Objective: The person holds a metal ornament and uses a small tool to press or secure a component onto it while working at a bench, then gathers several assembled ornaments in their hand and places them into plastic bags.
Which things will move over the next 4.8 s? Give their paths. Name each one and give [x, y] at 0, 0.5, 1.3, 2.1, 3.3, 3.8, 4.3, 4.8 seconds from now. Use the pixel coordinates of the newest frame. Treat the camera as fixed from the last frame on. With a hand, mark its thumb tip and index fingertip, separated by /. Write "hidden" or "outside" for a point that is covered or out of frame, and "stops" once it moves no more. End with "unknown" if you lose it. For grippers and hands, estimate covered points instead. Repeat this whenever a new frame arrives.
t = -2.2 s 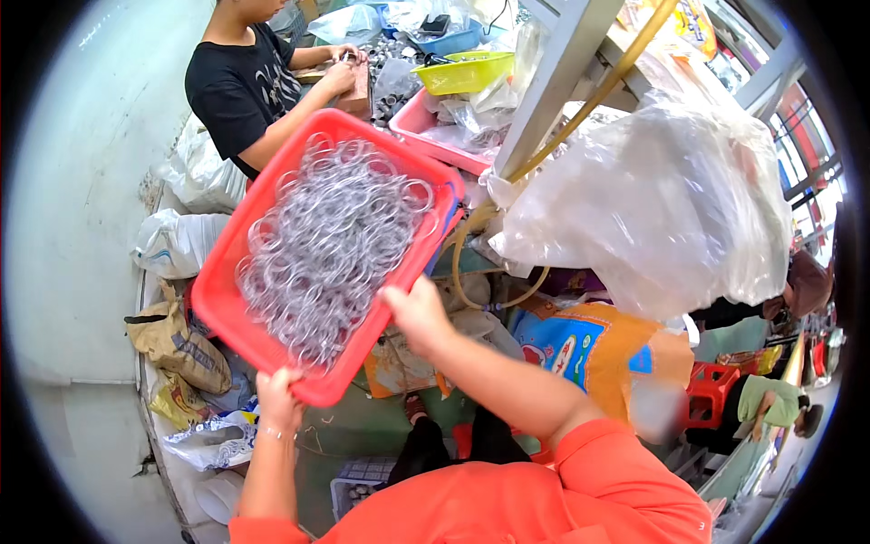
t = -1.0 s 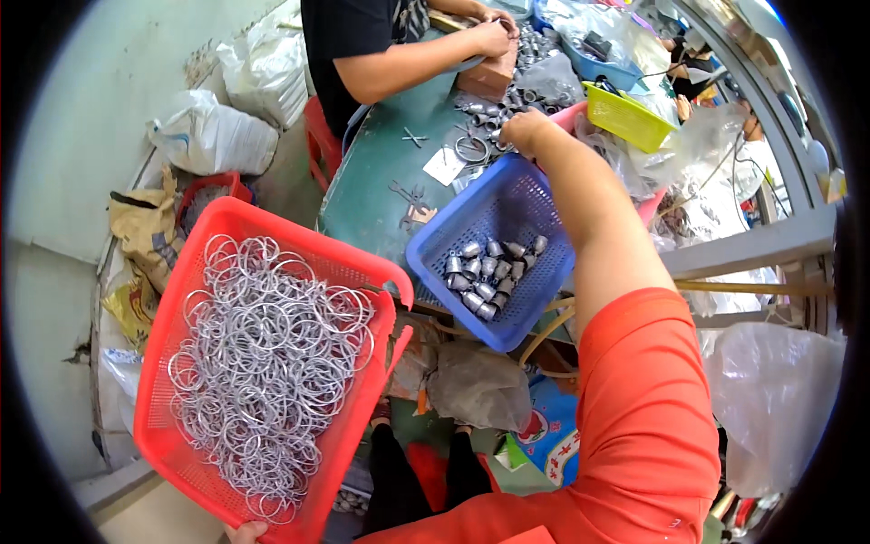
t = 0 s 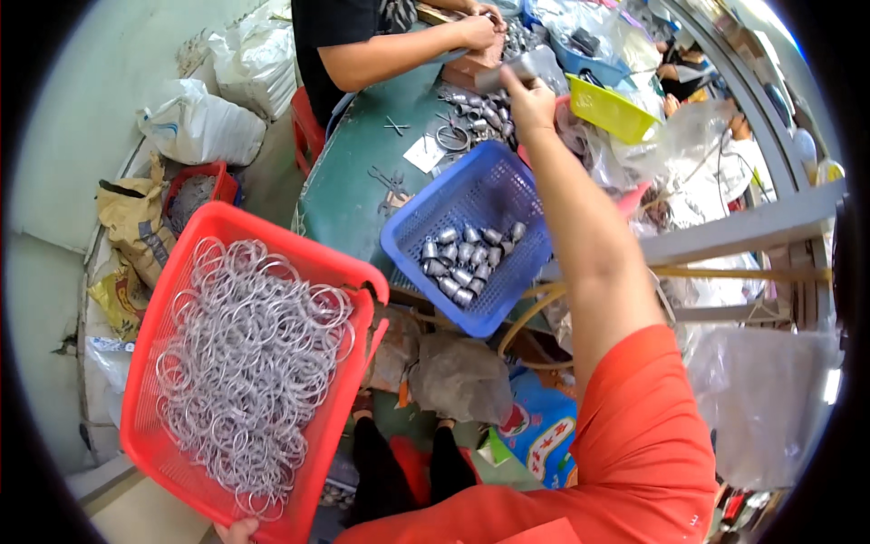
red basket of metal rings: [250, 370] [505, 283] [510, 243] [641, 467] hidden hidden hidden hidden
steel cylinder tool: [506, 75] [550, 462] [553, 501] outside outside outside outside outside
left hand: [249, 524]/[237, 501] [304, 364]/[309, 339] [354, 255]/[336, 293] [570, 494]/[572, 490] outside outside outside outside
right hand: [502, 69]/[504, 72] [562, 460]/[552, 448] [565, 496]/[557, 488] outside/[571, 542] outside outside outside outside

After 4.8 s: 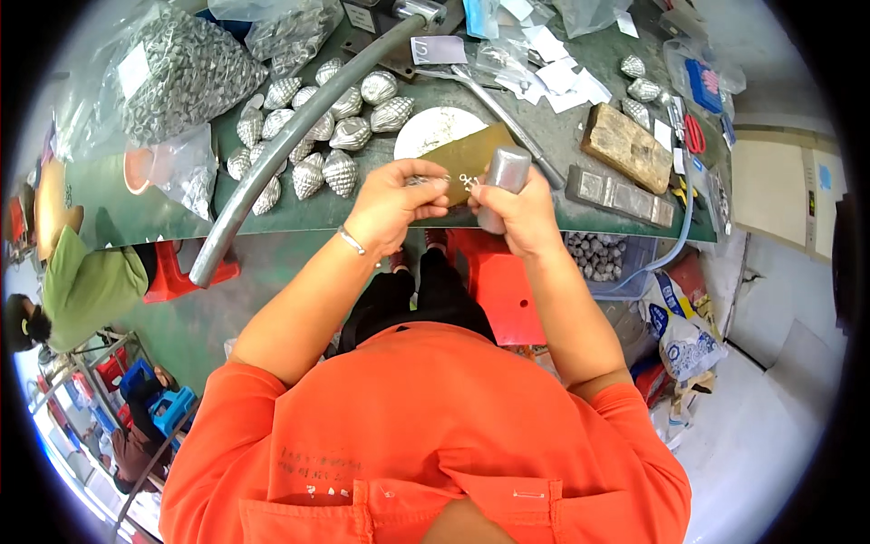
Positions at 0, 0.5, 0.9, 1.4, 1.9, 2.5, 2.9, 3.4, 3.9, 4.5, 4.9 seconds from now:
steel cylinder tool: [503, 185] [530, 149] [506, 149] [489, 161] [519, 167] [513, 174] [497, 161] [474, 157] [538, 180] [521, 187] [501, 175]
bunch of silver anchor charms: [423, 182] [393, 191] hidden hidden hidden hidden [392, 177] [397, 201] [420, 179] [413, 169] [400, 167]
silver anchor charm: [469, 181] [477, 163] stops
left hand: [444, 182]/[444, 177] [421, 191]/[416, 188] [438, 190]/[432, 184] [441, 189]/[435, 185] [451, 182]/[449, 176] [449, 179]/[446, 171] [409, 169]/[407, 163] [411, 198]/[417, 185] [432, 178]/[432, 169] [420, 165]/[428, 150] [414, 161]/[416, 156]
right hand: [479, 190]/[484, 171] [501, 145]/[529, 119] [508, 137]/[524, 119] [468, 151]/[475, 139] [535, 149]/[530, 133] [523, 156]/[522, 143] [507, 142]/[511, 128] [470, 145]/[470, 133] [569, 162]/[563, 146] [543, 170]/[540, 154] [517, 156]/[517, 141]

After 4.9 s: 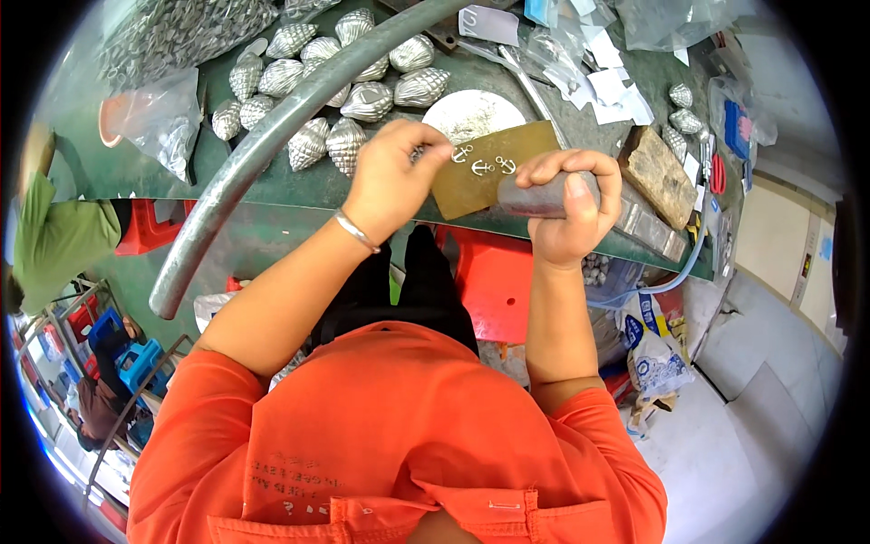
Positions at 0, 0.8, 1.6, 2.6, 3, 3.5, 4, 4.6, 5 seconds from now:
steel cylinder tool: [546, 194] [534, 200] [590, 219] [605, 211] [560, 151] [591, 156] [596, 212] [584, 204] [581, 204]
bunch of silver anchor charms: [419, 152] [406, 149] [469, 137] [465, 119] [437, 150] [459, 152] [473, 134] [468, 135] [471, 147]
left hand: [438, 148]/[440, 142] [427, 158]/[433, 143] [498, 148]/[500, 136] [492, 126]/[492, 113] [455, 146]/[458, 144] [462, 139]/[467, 135] [482, 138]/[484, 129] [480, 137]/[479, 125] [479, 152]/[477, 139]
right hand: [570, 178]/[573, 159] [551, 186]/[557, 167] [626, 211]/[624, 190] [627, 201]/[632, 184] [545, 127]/[553, 121] [616, 134]/[613, 123] [625, 201]/[624, 186] [607, 189]/[606, 173] [606, 188]/[604, 172]

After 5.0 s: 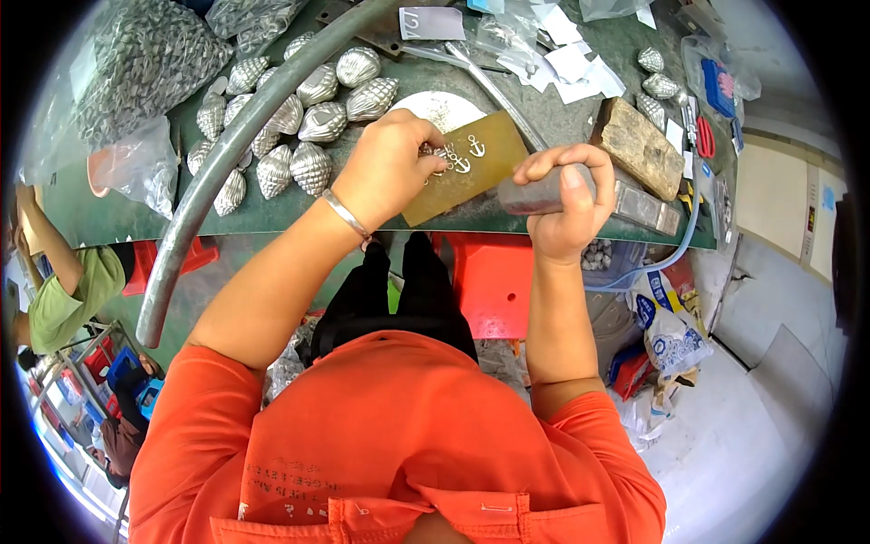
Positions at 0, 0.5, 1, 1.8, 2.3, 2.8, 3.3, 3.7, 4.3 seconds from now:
steel cylinder tool: [545, 190] [506, 167] [489, 165] [522, 185] [499, 174] [496, 184] [484, 192] [488, 199] [487, 186]
bunch of silver anchor charms: [430, 150] [427, 139] [428, 153] [424, 152] [421, 155] [416, 156] [415, 159] [446, 164] [413, 171]
left hand: [438, 153]/[435, 141] [440, 139]/[442, 140] [442, 150]/[435, 147] [426, 153]/[426, 143] [448, 158]/[447, 145] [444, 152]/[439, 143] [434, 161]/[434, 142] [442, 173]/[445, 154] [433, 173]/[429, 150]
right hand: [569, 169]/[565, 153] [470, 158]/[488, 128] [455, 162]/[472, 135] [512, 148]/[527, 146] [468, 163]/[481, 151] [467, 160]/[485, 155] [454, 171]/[467, 165] [454, 178]/[469, 169] [462, 169]/[476, 158]

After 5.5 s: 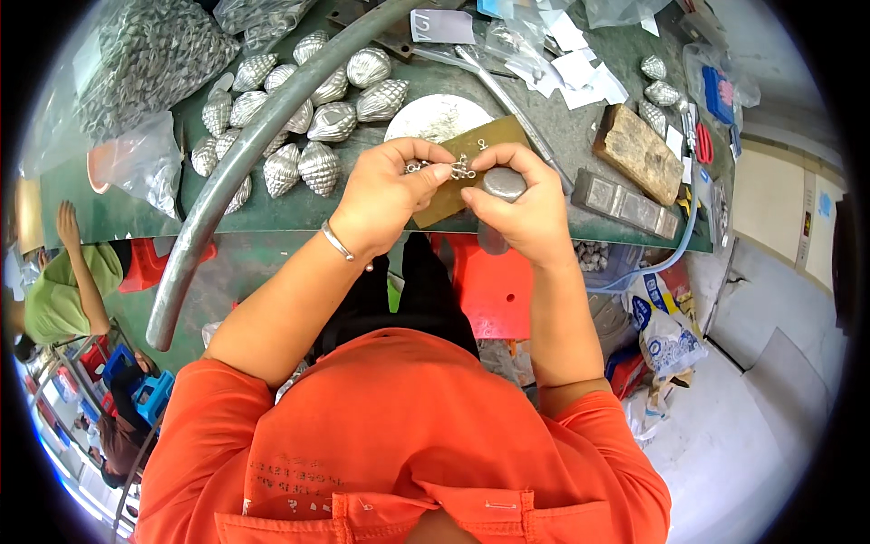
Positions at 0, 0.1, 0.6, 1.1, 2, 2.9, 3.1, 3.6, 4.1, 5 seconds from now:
steel cylinder tool: [500, 201] [500, 201] [504, 210] [533, 179] [514, 222] [567, 169] [560, 174] [569, 184] [539, 136] [452, 201]
bunch of silver anchor charms: [432, 167] [436, 170] [470, 188] [408, 146] [382, 190] [431, 175] [433, 158] [438, 119] [418, 166] [373, 186]
left hand: [447, 170]/[450, 163] [452, 170]/[457, 163] [461, 177]/[463, 188] [440, 150]/[437, 151] [405, 182]/[404, 165] [449, 177]/[452, 165] [490, 170]/[493, 162] [458, 128]/[462, 115] [426, 170]/[427, 152] [384, 193]/[384, 168]
right hand: [473, 191]/[479, 169] [472, 189]/[478, 167] [472, 202]/[476, 178] [509, 168]/[509, 158] [503, 200]/[512, 203] [606, 135]/[600, 137] [605, 143]/[597, 146] [603, 151]/[597, 152] [554, 95]/[554, 101] [426, 177]/[432, 177]

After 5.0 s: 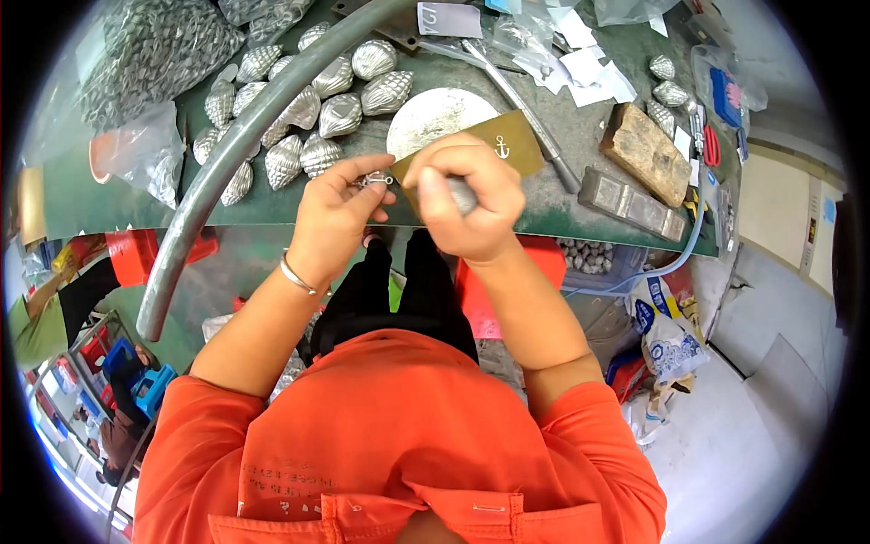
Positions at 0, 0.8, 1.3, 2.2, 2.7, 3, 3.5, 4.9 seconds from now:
steel cylinder tool: [455, 194] [492, 187] [517, 165] [458, 171] [465, 206] [473, 208] [486, 218] [498, 193]
bunch of silver anchor charms: [375, 180] [388, 168] [383, 168] [374, 169] [405, 186] [431, 191] [434, 185] [388, 168]
left hand: [386, 187]/[387, 162] [393, 168]/[392, 159] [425, 201]/[429, 177] [371, 164]/[376, 145] [402, 180]/[415, 158] [418, 183]/[425, 165] [416, 179]/[424, 175] [387, 165]/[383, 162]
right hand: [429, 169]/[436, 169] [513, 156]/[512, 157] [564, 128]/[553, 127] [449, 136]/[450, 137] [432, 196]/[430, 176] [443, 196]/[444, 181] [460, 186]/[460, 176] [503, 154]/[513, 148]

